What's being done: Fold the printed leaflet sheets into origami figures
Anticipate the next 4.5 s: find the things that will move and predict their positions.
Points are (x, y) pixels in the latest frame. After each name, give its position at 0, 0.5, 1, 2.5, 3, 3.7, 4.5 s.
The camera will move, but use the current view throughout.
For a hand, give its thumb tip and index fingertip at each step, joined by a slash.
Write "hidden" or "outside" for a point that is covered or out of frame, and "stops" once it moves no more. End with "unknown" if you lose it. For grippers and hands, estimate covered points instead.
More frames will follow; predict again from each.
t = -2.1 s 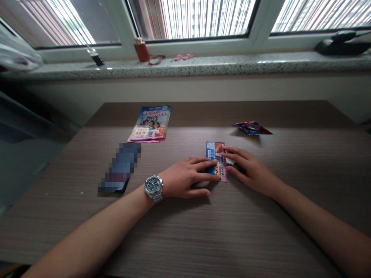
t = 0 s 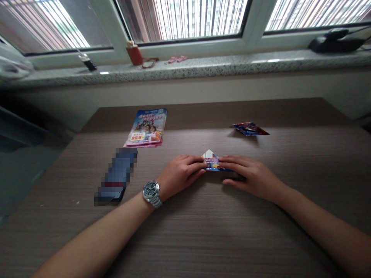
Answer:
partly folded colorful leaflet: (212, 162) (214, 163) (217, 172) (215, 179) (214, 178) (215, 179) (216, 183)
left hand: (204, 172)/(209, 166) (203, 170)/(209, 166) (203, 169)/(205, 167) (210, 186)/(213, 176) (211, 180)/(211, 171) (211, 173)/(211, 173) (215, 177)/(214, 179)
right hand: (226, 179)/(218, 166) (235, 169)/(225, 165) (231, 167)/(228, 167) (222, 177)/(218, 171) (223, 177)/(222, 174) (222, 176)/(219, 175) (221, 180)/(217, 180)

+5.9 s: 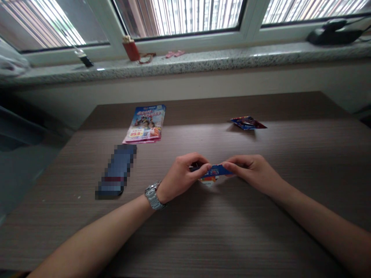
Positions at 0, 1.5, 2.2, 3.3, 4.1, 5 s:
partly folded colorful leaflet: (214, 172) (214, 173) (215, 174) (216, 166) (216, 160) (217, 167)
left hand: (212, 166)/(210, 169) (213, 168)/(212, 170) (214, 168)/(213, 169) (203, 159)/(204, 163) (212, 179)/(215, 163) (216, 190)/(219, 167)
right hand: (224, 165)/(222, 171) (219, 170)/(217, 172) (220, 169)/(218, 173) (227, 163)/(221, 160) (223, 165)/(214, 157) (225, 164)/(217, 160)

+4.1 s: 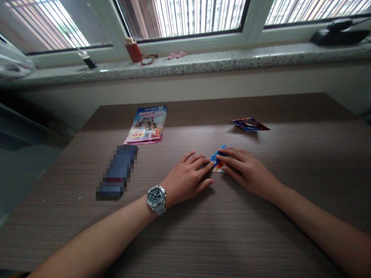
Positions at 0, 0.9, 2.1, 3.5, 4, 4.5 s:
partly folded colorful leaflet: (217, 162) (219, 169) (220, 172) (217, 164) (217, 166) (218, 167)
left hand: (213, 182)/(217, 165) (217, 193)/(221, 169) (217, 200)/(222, 175) (213, 188)/(219, 166) (209, 200)/(224, 180) (210, 209)/(225, 188)
right hand: (225, 168)/(216, 158) (227, 166)/(219, 162) (213, 154)/(214, 155) (222, 174)/(218, 166) (223, 178)/(218, 168) (225, 178)/(219, 170)

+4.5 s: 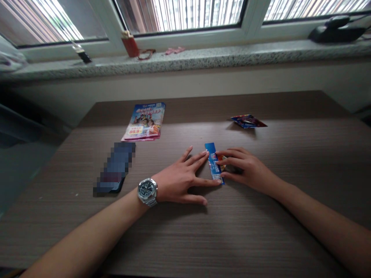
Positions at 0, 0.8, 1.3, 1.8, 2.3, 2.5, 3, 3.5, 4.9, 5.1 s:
left hand: (208, 204)/(223, 183) (211, 188)/(222, 164) (209, 181)/(214, 163) (208, 179)/(214, 162) (209, 177)/(213, 162) (208, 175)/(213, 163) (208, 169)/(212, 162) (208, 167)/(210, 163) (205, 161)/(205, 161) (203, 161)/(205, 157)
right hand: (223, 174)/(217, 166) (225, 165)/(218, 162) (229, 160)/(220, 157) (223, 167)/(214, 158) (224, 167)/(216, 160) (224, 167)/(216, 161) (222, 166)/(214, 163) (222, 166)/(214, 164) (219, 169)/(215, 164) (220, 170)/(216, 166)

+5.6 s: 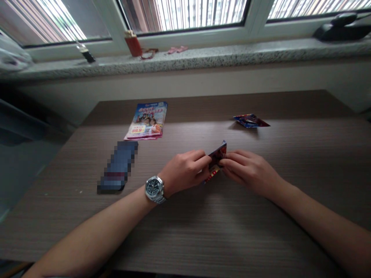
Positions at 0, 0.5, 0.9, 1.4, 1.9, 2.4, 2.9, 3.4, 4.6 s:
partly folded colorful leaflet: (216, 161) (216, 162) (216, 164) (216, 164) (217, 163) (216, 164) (216, 162) (218, 155) (218, 153)
left hand: (209, 166)/(209, 165) (209, 167)/(209, 166) (203, 170)/(210, 166) (207, 168)/(207, 165) (207, 169)/(209, 165) (208, 171)/(209, 168) (208, 170)/(208, 167) (216, 171)/(215, 151) (215, 167)/(212, 151)
right hand: (223, 169)/(219, 166) (223, 172)/(218, 167) (227, 171)/(218, 165) (229, 170)/(219, 164) (226, 171)/(218, 167) (226, 172)/(219, 169) (226, 170)/(221, 169) (223, 165)/(218, 162) (224, 161)/(222, 159)

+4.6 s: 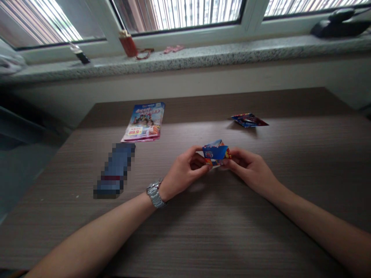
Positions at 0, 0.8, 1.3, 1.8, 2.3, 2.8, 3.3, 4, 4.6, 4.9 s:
partly folded colorful leaflet: (216, 154) (214, 157) (214, 157) (214, 157) (213, 153) (214, 153) (214, 153) (213, 156) (213, 160) (210, 165)
left hand: (213, 168)/(210, 153) (208, 160)/(203, 160) (209, 159)/(204, 150) (208, 159)/(205, 153) (205, 157)/(202, 151) (206, 157)/(203, 152) (204, 154)/(201, 153) (204, 156)/(205, 152) (208, 166)/(210, 150) (208, 168)/(211, 151)
right hand: (222, 162)/(220, 161) (225, 160)/(225, 162) (225, 160)/(227, 153) (224, 160)/(223, 155) (226, 159)/(226, 161) (227, 158)/(228, 161) (228, 158)/(229, 161) (225, 158)/(225, 162) (222, 165)/(222, 161) (219, 169)/(216, 156)

